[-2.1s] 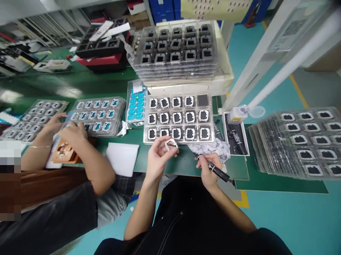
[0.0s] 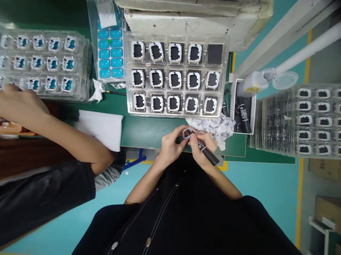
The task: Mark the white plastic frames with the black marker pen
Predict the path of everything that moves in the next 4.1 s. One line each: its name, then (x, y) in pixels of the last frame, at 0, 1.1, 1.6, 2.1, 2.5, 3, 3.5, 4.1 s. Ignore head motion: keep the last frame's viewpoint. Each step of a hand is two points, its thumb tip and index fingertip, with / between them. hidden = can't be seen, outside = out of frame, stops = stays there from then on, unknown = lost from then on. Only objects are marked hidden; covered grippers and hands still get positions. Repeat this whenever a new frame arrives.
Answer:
black marker pen: (206, 151) (211, 150) (215, 152) (220, 149) (216, 149) stops
white plastic frame: (187, 133) (188, 133) (187, 133) (185, 133) (201, 98) (218, 52) (223, 49) (223, 52)
left hand: (188, 137)/(189, 128) (192, 138)/(189, 127) (194, 140)/(188, 127) (190, 136)/(185, 128) (206, 106)/(202, 87) (214, 65)/(217, 43) (212, 72)/(215, 50) (212, 64)/(217, 47)
right hand: (192, 135)/(192, 138) (194, 135)/(197, 139) (199, 137)/(201, 140) (208, 134)/(209, 138) (204, 133)/(205, 137) (204, 132)/(202, 137) stops

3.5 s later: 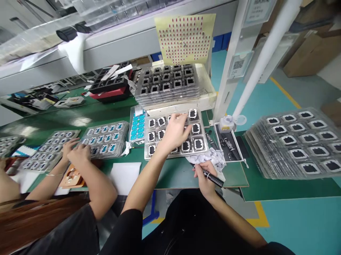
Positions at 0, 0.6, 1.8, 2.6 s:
left hand: (191, 124)/(190, 114) (189, 121)/(190, 113) (156, 136)/(170, 130) (163, 152)/(169, 154)

